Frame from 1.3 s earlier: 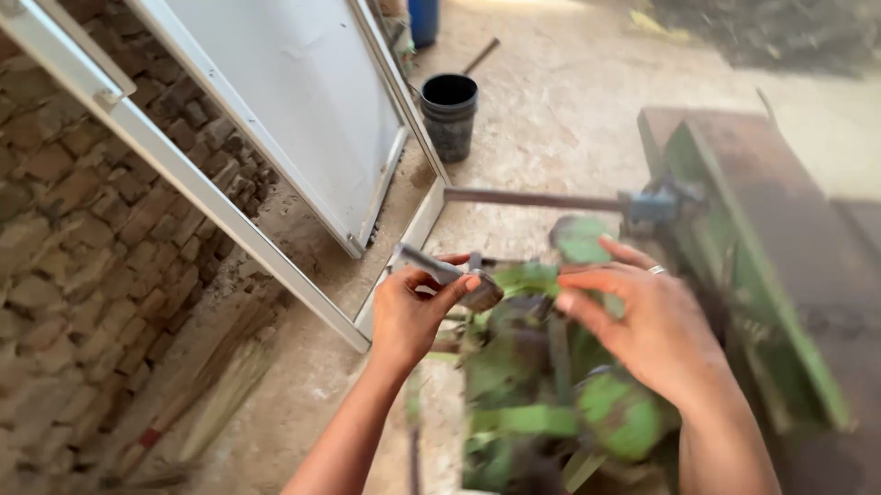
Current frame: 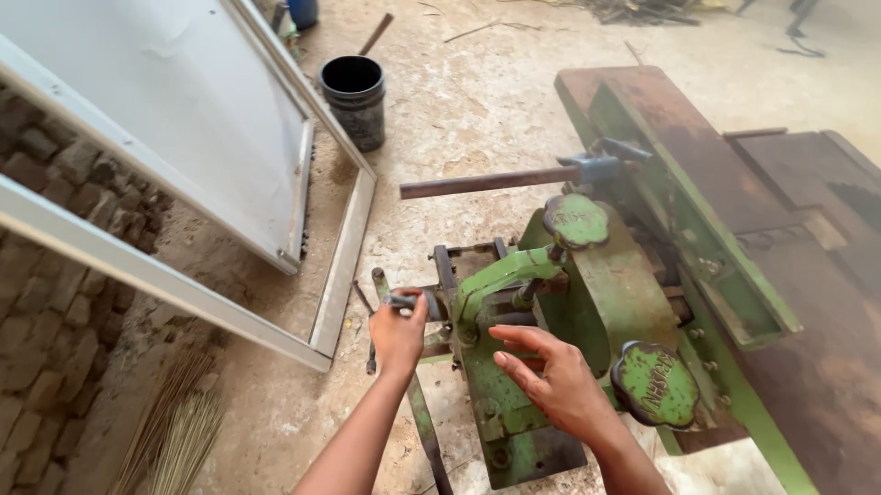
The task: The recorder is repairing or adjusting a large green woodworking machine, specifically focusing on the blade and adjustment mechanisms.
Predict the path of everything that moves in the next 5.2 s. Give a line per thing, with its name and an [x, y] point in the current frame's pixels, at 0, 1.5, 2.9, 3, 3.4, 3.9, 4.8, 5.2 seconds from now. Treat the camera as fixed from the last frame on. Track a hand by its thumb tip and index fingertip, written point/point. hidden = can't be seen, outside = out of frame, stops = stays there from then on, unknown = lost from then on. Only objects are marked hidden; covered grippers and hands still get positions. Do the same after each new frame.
grey-handled paintbrush: [416, 304] [440, 235] [492, 242] [503, 250] [491, 243] [489, 229] [480, 248] [492, 234]
left hand: [423, 301]/[422, 301] [448, 241]/[453, 237] [499, 247]/[509, 236] [491, 257]/[489, 251] [485, 255]/[497, 253] [485, 233]/[496, 231] [492, 242]/[481, 243] [497, 230]/[492, 228]
right hand: [498, 358]/[494, 332] [448, 246]/[440, 218] [501, 232]/[491, 218] [499, 244]/[488, 241] [499, 226]/[496, 220] stops

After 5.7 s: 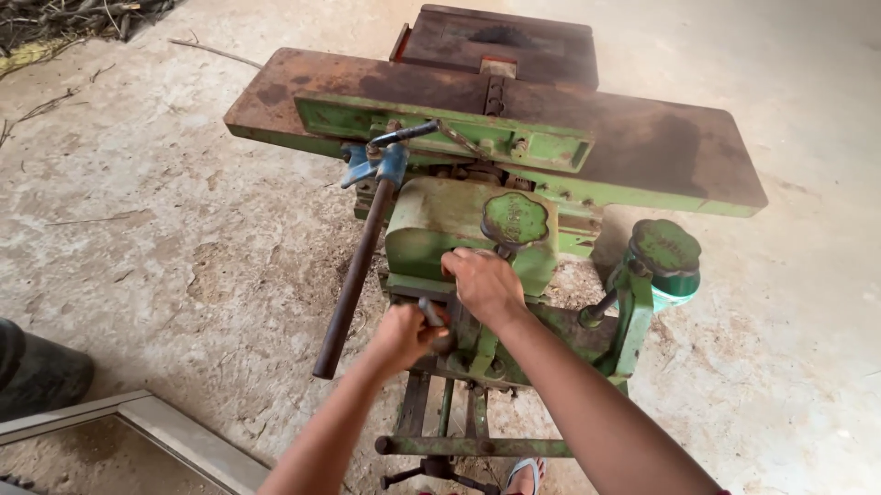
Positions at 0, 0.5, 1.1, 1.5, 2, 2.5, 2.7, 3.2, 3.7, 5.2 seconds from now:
grey-handled paintbrush: [436, 325] [442, 319] [421, 312] [417, 316] [416, 259] [578, 236] [595, 260] [519, 307] [529, 293] [537, 305]
left hand: [441, 328]/[443, 320] [449, 333]/[428, 333] [434, 313]/[424, 327] [422, 312]/[418, 321] [428, 247]/[414, 252] [559, 219]/[542, 223] [584, 262]/[580, 255] [523, 267]/[548, 256] [528, 268]/[547, 255] [549, 296]/[568, 284]
right hand: [462, 271]/[452, 271] [460, 275]/[448, 270] [459, 272]/[453, 271] [457, 273]/[451, 272] [459, 288]/[439, 269] [544, 259]/[548, 252] [574, 271]/[579, 266] [521, 304]/[518, 288] [522, 294]/[521, 278] [544, 310]/[547, 311]

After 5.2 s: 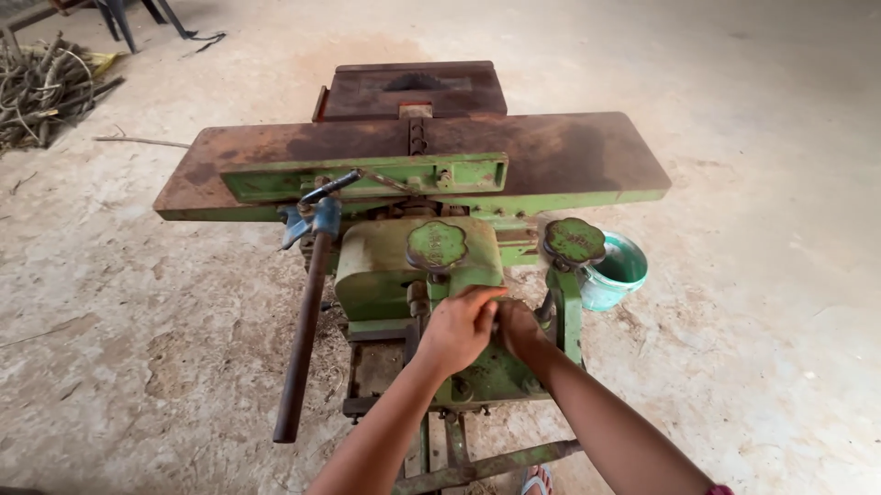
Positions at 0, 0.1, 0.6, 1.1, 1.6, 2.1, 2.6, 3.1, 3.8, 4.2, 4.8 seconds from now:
grey-handled paintbrush: [494, 319] [488, 317] [496, 322] [501, 332] [512, 311] [537, 317] [537, 332] [551, 354] [554, 338] [539, 338] [541, 354]
left hand: [484, 309]/[500, 294] [501, 306]/[508, 287] [497, 309]/[498, 302] [489, 330]/[494, 318] [524, 327]/[517, 314] [539, 321]/[534, 324] [544, 338]/[535, 351] [557, 353]/[546, 367] [560, 338]/[553, 349] [546, 341]/[542, 350] [536, 353]/[528, 357]
right hand: [501, 322]/[505, 323] [498, 323]/[493, 315] [491, 325]/[490, 316] [520, 288]/[513, 289] [564, 245]/[535, 272] [561, 249]/[533, 276] [556, 259]/[528, 283] [544, 274]/[521, 287] [542, 282]/[517, 289] [534, 284]/[515, 293] [528, 285]/[515, 303]

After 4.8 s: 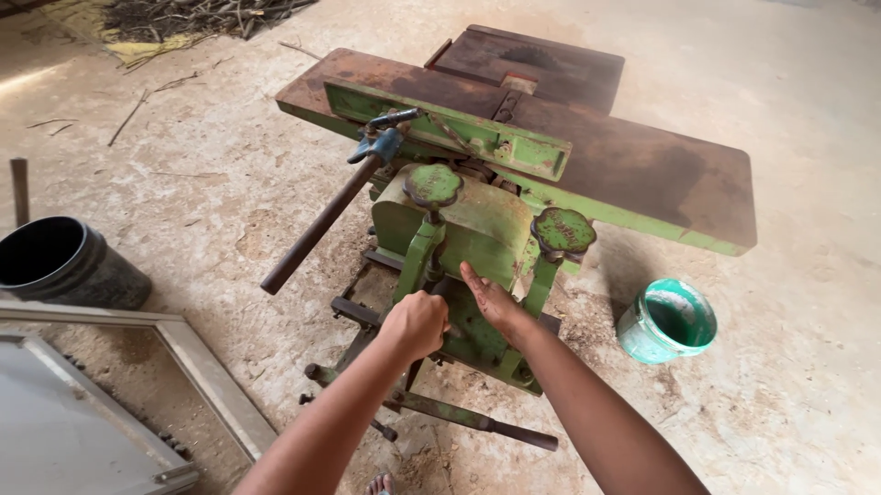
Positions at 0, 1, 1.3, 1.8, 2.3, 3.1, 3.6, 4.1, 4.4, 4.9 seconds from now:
grey-handled paintbrush: [449, 330] [440, 311] [457, 295] [463, 307] [464, 305] [463, 298] [454, 291] [413, 234] [326, 237] [337, 263]
left hand: [445, 326]/[436, 327] [423, 319]/[418, 309] [460, 297]/[447, 273] [431, 285]/[429, 272] [430, 284]/[430, 272] [419, 283]/[433, 270] [427, 287]/[440, 271] [408, 247]/[416, 227] [331, 243]/[336, 231] [341, 266]/[340, 260]
right hand: [464, 264]/[467, 285] [454, 287]/[457, 287] [449, 300]/[452, 301] [466, 294]/[466, 297] [467, 296]/[472, 298] [466, 294]/[471, 292] [445, 289]/[449, 284] [401, 245]/[423, 229] [341, 245]/[343, 242] [354, 259]/[340, 249]

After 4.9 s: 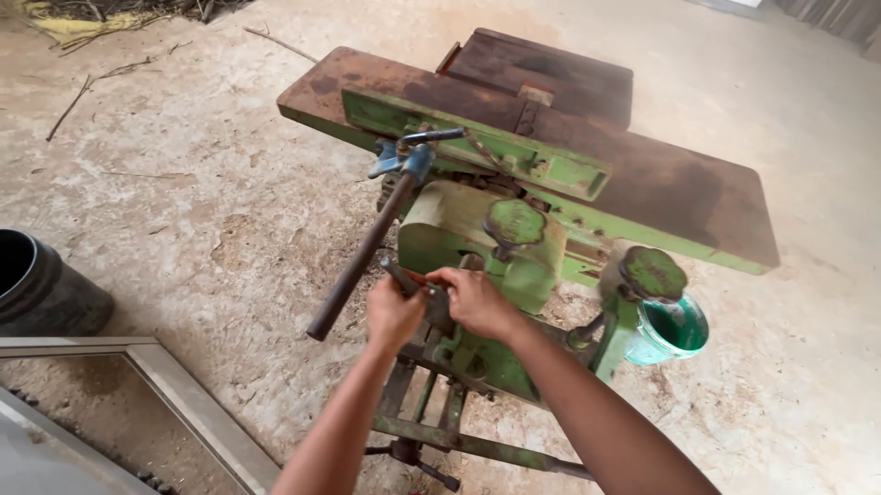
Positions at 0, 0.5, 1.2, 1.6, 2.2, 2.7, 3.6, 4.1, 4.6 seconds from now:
grey-handled paintbrush: [417, 290] [405, 287] [448, 294] [445, 264] [442, 267] [460, 258] [441, 286] [450, 277] [446, 250]
left hand: [423, 293]/[419, 286] [408, 287]/[408, 283] [457, 291]/[451, 288] [454, 253]/[446, 252] [444, 258]/[440, 259] [459, 256]/[452, 257] [455, 291]/[449, 291] [448, 279]/[446, 271] [455, 244]/[443, 240]
right hand: [450, 289]/[429, 277] [465, 297]/[432, 273] [459, 248]/[466, 254] [465, 244]/[466, 255] [469, 244]/[470, 249] [472, 239]/[473, 248] [478, 238]/[478, 245] [480, 236]/[481, 240] [458, 286]/[453, 245]

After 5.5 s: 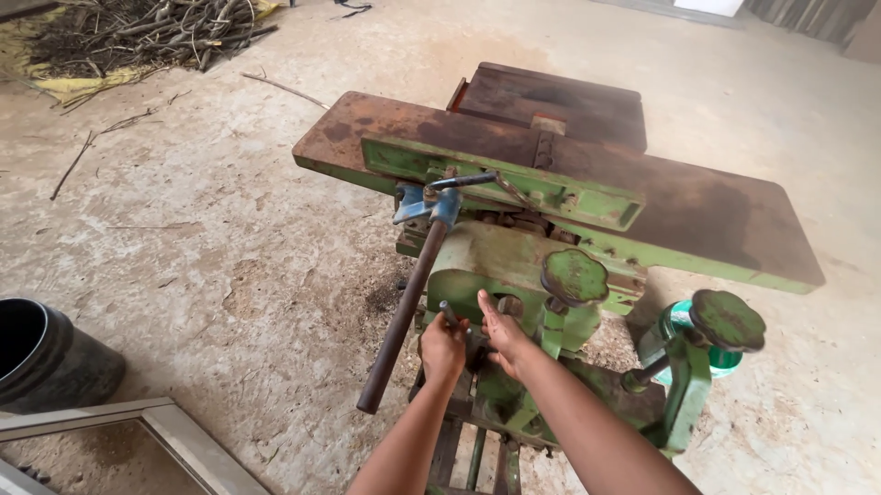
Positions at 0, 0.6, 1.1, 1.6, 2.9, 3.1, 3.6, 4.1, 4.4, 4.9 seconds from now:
grey-handled paintbrush: [456, 325] [454, 309] [445, 315] [440, 327] [452, 352] [456, 350] [453, 334] [460, 340] [462, 349] [465, 338]
left hand: [464, 320]/[457, 321] [457, 307]/[454, 316] [454, 308]/[448, 305] [448, 327]/[448, 326] [456, 359]/[458, 354] [459, 357]/[463, 354] [448, 349]/[446, 336] [462, 353]/[459, 349] [460, 347]/[462, 344] [472, 350]/[466, 337]
right hand: [484, 293]/[488, 314] [486, 295]/[477, 322] [483, 296]/[481, 319] [482, 295]/[476, 328] [481, 298]/[474, 320] [479, 298]/[473, 318] [478, 299]/[475, 314] [480, 299]/[469, 316] [480, 300]/[477, 315] [475, 300]/[457, 330]

